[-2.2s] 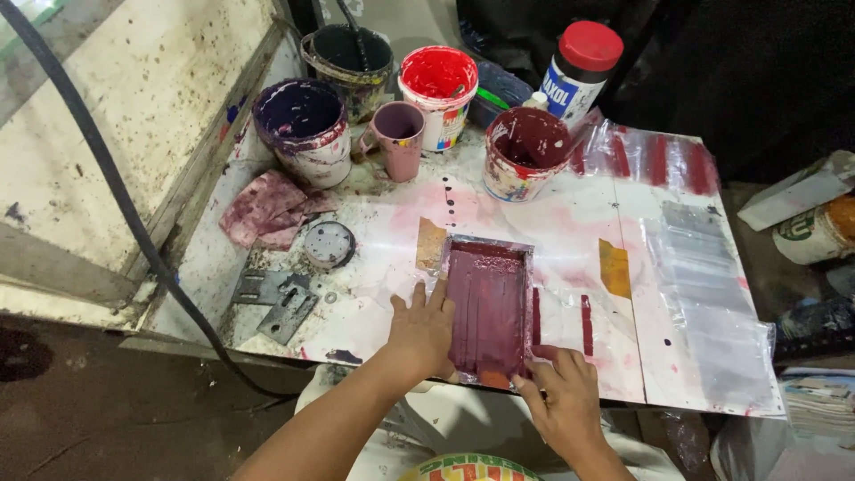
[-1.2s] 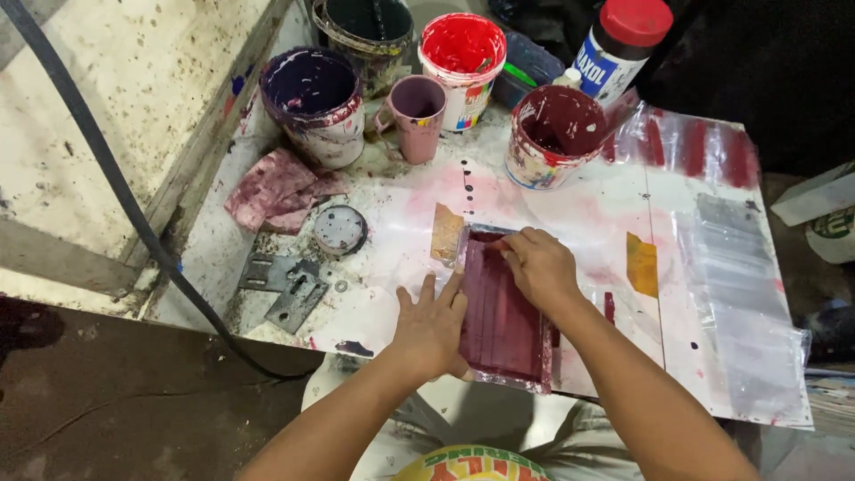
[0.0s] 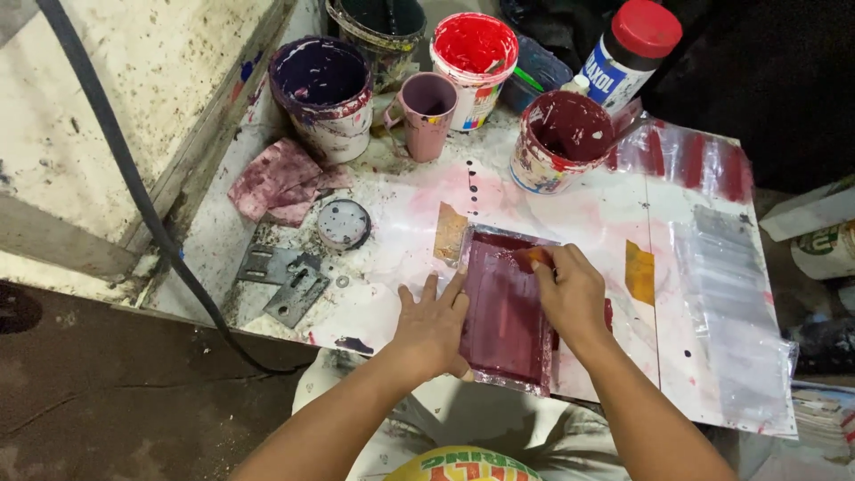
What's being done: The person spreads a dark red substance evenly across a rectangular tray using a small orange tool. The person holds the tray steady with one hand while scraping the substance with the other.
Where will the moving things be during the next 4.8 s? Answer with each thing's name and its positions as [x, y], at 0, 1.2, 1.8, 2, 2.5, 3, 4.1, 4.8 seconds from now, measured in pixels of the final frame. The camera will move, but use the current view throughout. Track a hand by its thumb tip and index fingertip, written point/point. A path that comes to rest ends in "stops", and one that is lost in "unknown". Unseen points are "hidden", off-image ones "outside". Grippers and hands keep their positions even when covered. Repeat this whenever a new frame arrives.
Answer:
small orange scraper: [532, 258] [525, 259] [527, 263] [528, 261] [517, 296] [504, 332] [483, 350] [528, 262]
right hand: [536, 263]/[537, 256] [525, 261]/[529, 246] [521, 270]/[533, 261] [526, 271]/[537, 254] [498, 367]/[498, 366] [509, 331]/[512, 331] [484, 349]/[494, 350] [529, 266]/[532, 252]

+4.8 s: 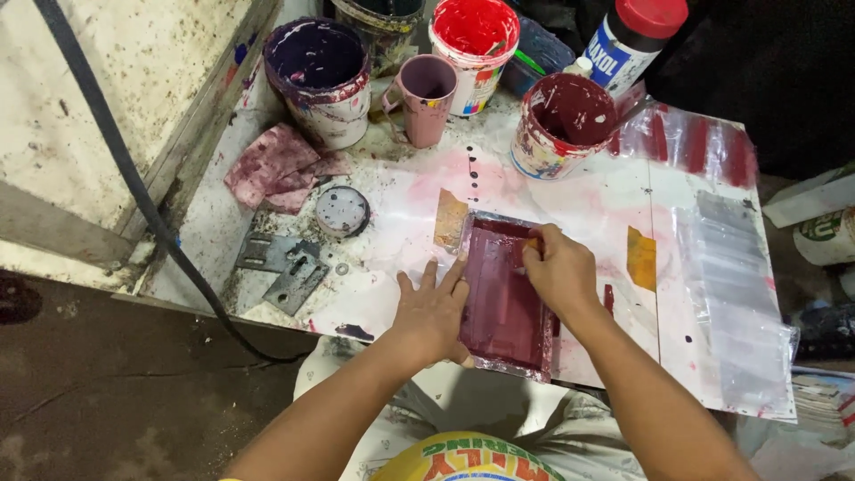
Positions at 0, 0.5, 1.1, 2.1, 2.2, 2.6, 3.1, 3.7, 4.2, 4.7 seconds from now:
small orange scraper: [528, 249] [522, 246] [526, 246] [510, 244] [512, 244] [505, 286] [507, 243] [514, 276] [499, 322] [514, 242]
right hand: [529, 253]/[532, 239] [521, 254]/[526, 249] [526, 247]/[530, 236] [520, 247]/[522, 242] [519, 246]/[523, 242] [509, 288]/[519, 296] [515, 248]/[517, 241] [518, 282]/[519, 274] [503, 326]/[509, 329] [519, 246]/[521, 239]

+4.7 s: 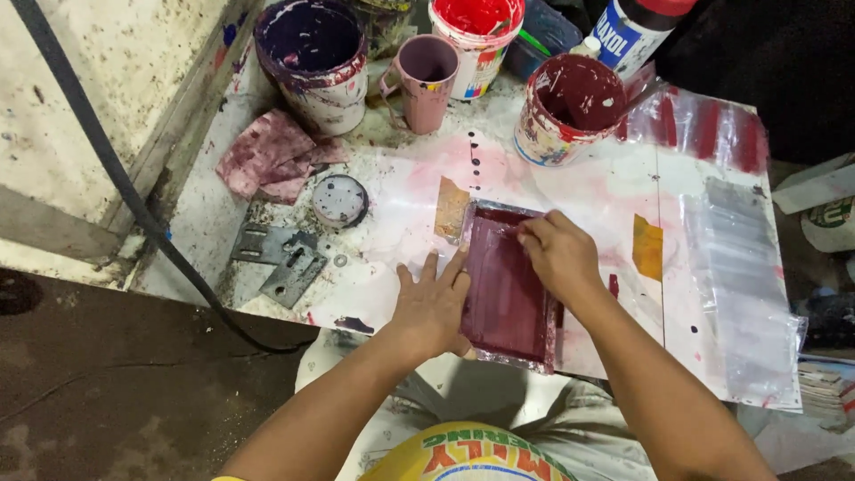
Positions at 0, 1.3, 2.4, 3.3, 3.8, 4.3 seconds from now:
small orange scraper: [516, 232] [484, 304] hidden hidden [524, 250] [524, 237]
right hand: [521, 236]/[523, 229] [492, 310]/[499, 314] [506, 352]/[498, 345] [500, 343]/[499, 342] [529, 241]/[536, 233] [523, 238]/[530, 234]

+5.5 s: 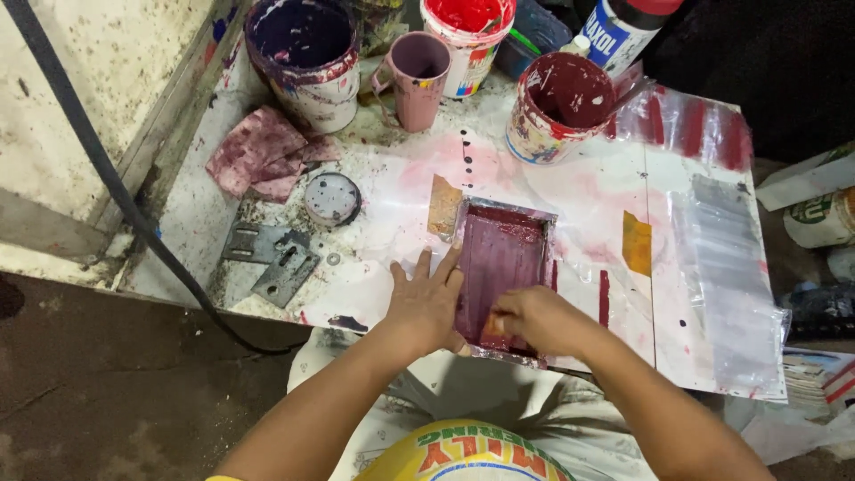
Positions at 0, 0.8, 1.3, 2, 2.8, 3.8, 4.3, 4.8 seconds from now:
small orange scraper: [496, 329] [514, 238] [521, 229] [503, 281] [525, 227] [508, 217] [515, 245] [523, 276]
right hand: [498, 324]/[508, 325] [511, 242]/[519, 232] [521, 230]/[524, 220] [507, 284]/[514, 290] [524, 225]/[528, 217] [519, 221]/[518, 214] [504, 315]/[510, 324] [520, 278]/[527, 272]

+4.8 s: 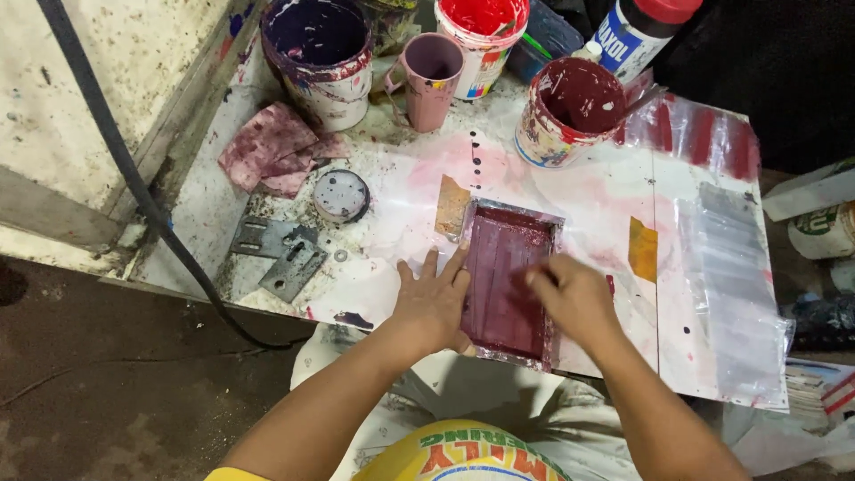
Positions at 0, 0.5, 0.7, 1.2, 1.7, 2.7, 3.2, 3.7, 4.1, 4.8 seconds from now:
small orange scraper: [529, 278] [523, 235] [522, 232] [517, 221] [517, 228] [517, 241] [492, 214] [486, 314] [511, 213] [508, 322]
right hand: [527, 280]/[534, 275] [519, 238]/[529, 228] [518, 239]/[526, 229] [523, 222]/[524, 217] [505, 349]/[508, 356] [519, 246]/[525, 237] [499, 212]/[501, 214] [486, 315]/[499, 318] [516, 213]/[520, 212] [512, 323]/[513, 323]

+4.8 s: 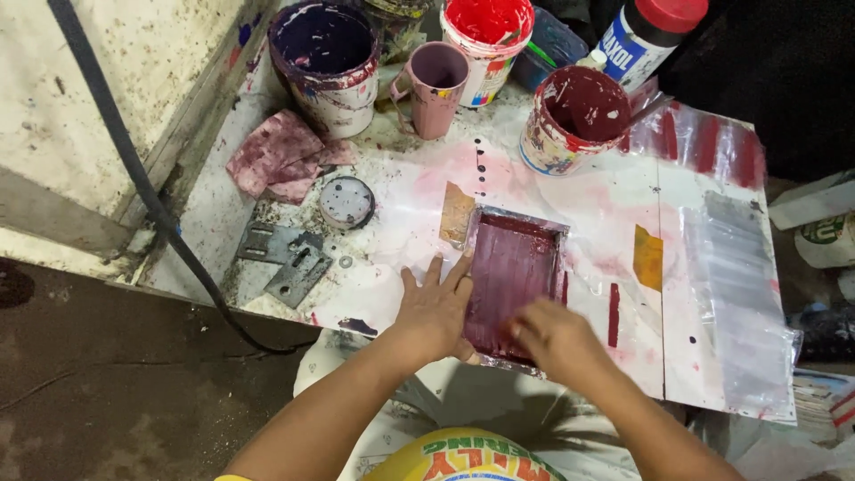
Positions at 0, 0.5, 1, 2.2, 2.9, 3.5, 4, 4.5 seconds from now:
small orange scraper: [513, 329] [524, 252] [524, 228] [536, 241] [540, 236] [538, 235] [535, 235] [530, 237]
right hand: [516, 330]/[518, 329] [523, 254]/[530, 248] [532, 230]/[534, 219] [539, 243]/[546, 239] [547, 239]/[548, 233] [527, 357]/[539, 366] [539, 235]/[548, 229] [528, 240]/[540, 237]

